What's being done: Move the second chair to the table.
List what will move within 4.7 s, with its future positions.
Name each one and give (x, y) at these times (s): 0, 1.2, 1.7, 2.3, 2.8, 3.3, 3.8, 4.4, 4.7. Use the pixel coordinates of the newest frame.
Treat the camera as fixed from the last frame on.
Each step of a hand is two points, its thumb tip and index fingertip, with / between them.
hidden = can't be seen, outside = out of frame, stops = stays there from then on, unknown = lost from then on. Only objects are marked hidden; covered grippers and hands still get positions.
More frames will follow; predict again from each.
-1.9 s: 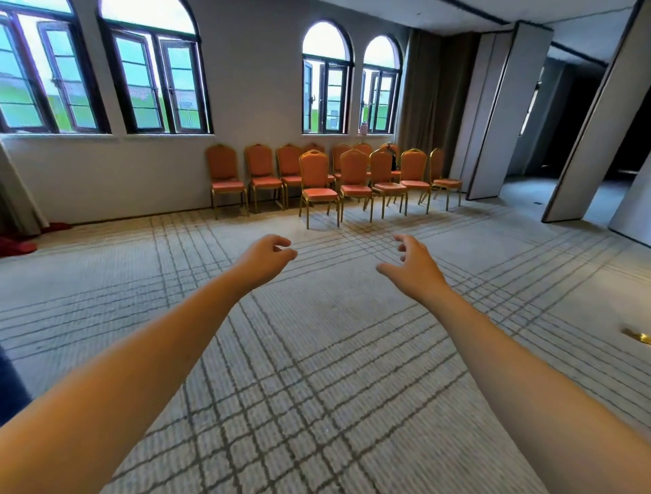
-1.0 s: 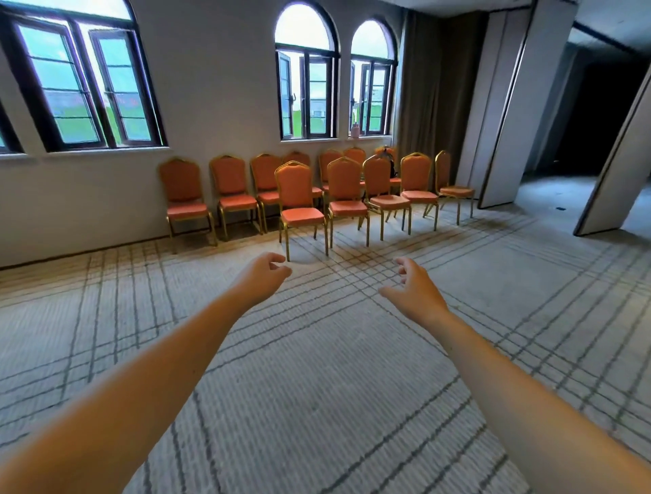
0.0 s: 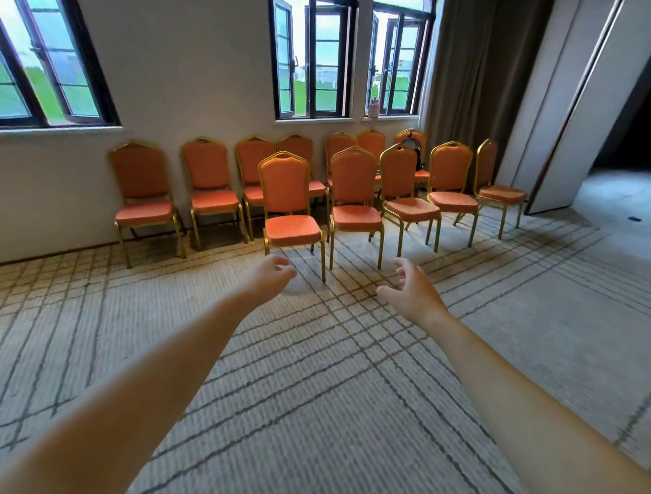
left hand: (296, 268)/(289, 261) (321, 171)/(317, 172) (315, 167)/(310, 169) (296, 172)/(292, 174) (283, 184)/(280, 186) (282, 204)/(280, 208) (286, 226)/(285, 231) (280, 236)/(284, 244) (280, 237)/(286, 238)
right hand: (377, 285)/(392, 258) (348, 170)/(351, 164) (334, 163)/(333, 158) (310, 166)/(308, 164) (292, 174)/(286, 173) (286, 189)/(280, 191) (282, 208)/(278, 209) (277, 217)/(276, 220) (277, 216)/(279, 219)

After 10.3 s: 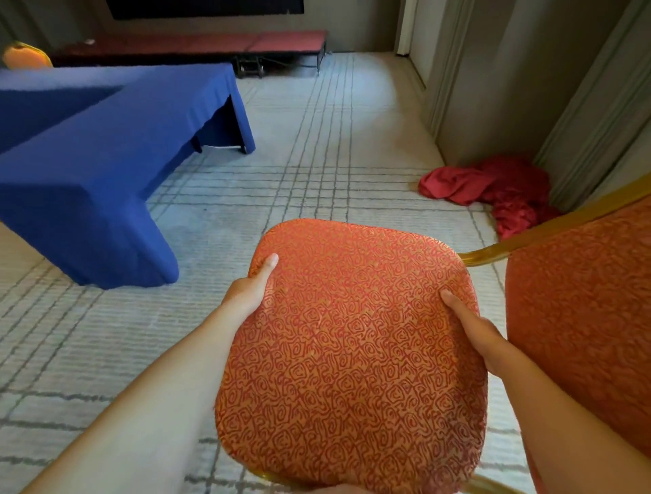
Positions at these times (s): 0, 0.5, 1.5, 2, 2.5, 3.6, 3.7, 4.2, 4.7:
orange banquet chair with gold frame: (397, 341) (387, 218) (363, 116) (359, 90) (341, 78) (317, 45) (313, 44) (285, 35) (258, 28)
left hand: (274, 251)/(259, 285) (301, 170)/(288, 203) (311, 82)/(303, 110) (313, 65)/(306, 92) (303, 54)/(297, 79) (286, 30)/(283, 49) (283, 29)/(280, 49) (256, 21)/(254, 38) (230, 16)/(230, 34)
right hand: (442, 291)/(439, 308) (412, 180)/(414, 206) (381, 89)/(385, 109) (370, 67)/(374, 85) (352, 63)/(357, 79) (322, 30)/(327, 45) (318, 31)/(323, 46) (289, 22)/(294, 37) (259, 16)/(263, 30)

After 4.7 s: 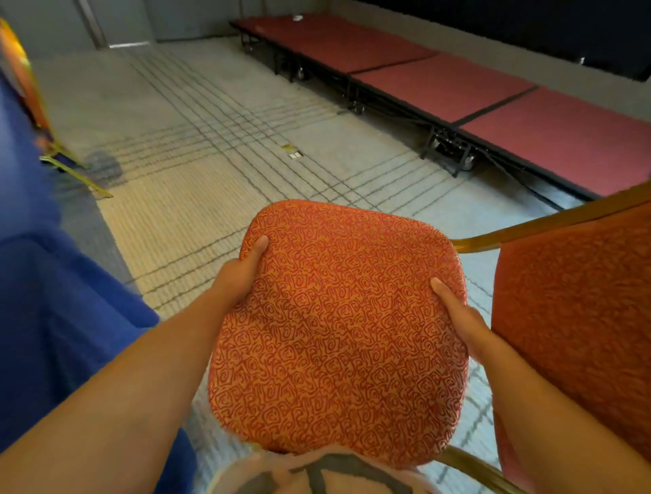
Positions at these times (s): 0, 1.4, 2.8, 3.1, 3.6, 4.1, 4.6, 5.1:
orange banquet chair with gold frame: (384, 324) (222, 141) (141, 128) (147, 147) (155, 166) (153, 166) (153, 167) (160, 163)
left hand: (265, 233)/(256, 269) (116, 85)/(122, 120) (54, 92)/(65, 116) (68, 122)/(75, 141) (84, 145)/(89, 159) (83, 147)/(89, 158) (87, 148)/(85, 161) (98, 99)/(98, 101)
right hand: (434, 278)/(432, 295) (217, 84)/(232, 107) (132, 90)/(138, 96) (134, 109)/(145, 118) (147, 132)/(157, 140) (146, 132)/(160, 142) (150, 135)/(163, 140) (128, 102)/(133, 103)

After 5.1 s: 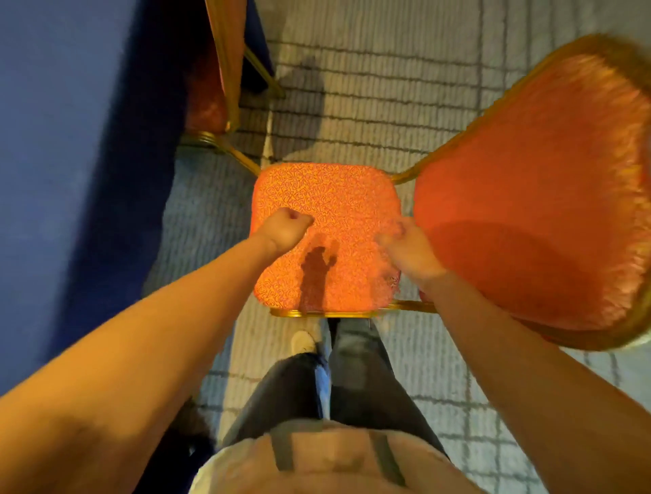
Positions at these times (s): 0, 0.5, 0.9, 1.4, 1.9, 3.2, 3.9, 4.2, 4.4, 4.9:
orange banquet chair with gold frame: (351, 239) (351, 239) (351, 239) (351, 239) (351, 239) (368, 235) (360, 231) (364, 228) (364, 228) (300, 222)
left hand: (310, 220)/(308, 231) (396, 184)/(384, 202) (523, 93)/(513, 111) (611, 96)/(599, 122) outside/(650, 172) (471, 268)/(469, 276) (445, 261)/(445, 293) (447, 264)/(442, 296) (449, 267)/(439, 301) (358, 267)/(366, 307)
right hand: (373, 238)/(385, 223) (473, 213)/(499, 172) (632, 119)/outside outside/(636, 31) outside/(626, 86) (473, 144)/(454, 136) (441, 154)/(441, 140) (442, 150)/(450, 136) (443, 146)/(452, 132) (366, 142)/(377, 138)

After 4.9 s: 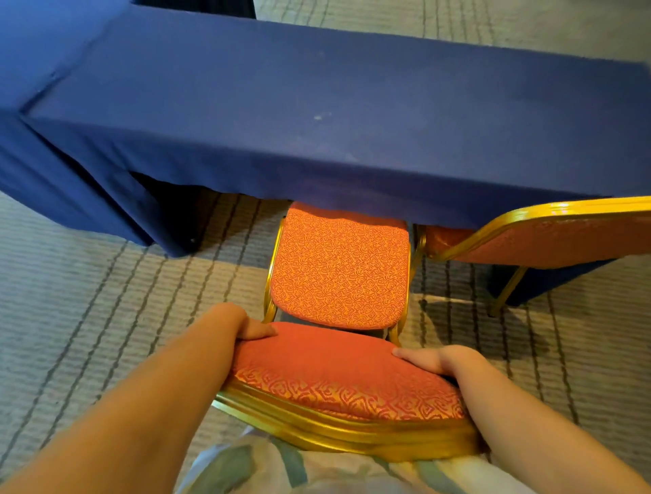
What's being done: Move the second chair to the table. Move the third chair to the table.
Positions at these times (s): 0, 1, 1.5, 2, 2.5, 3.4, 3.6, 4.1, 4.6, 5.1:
orange banquet chair with gold frame: (339, 306) (352, 231) (360, 233) (360, 233) (360, 233) hidden hidden hidden hidden hidden
left hand: (278, 329)/(249, 341) (314, 204)/(295, 212) (344, 179)/(333, 191) (397, 145)/(394, 146) outside unknown
right hand: (391, 347)/(406, 367) (400, 215)/(416, 224) (404, 174)/(408, 184) (456, 168)/(472, 153) outside unknown

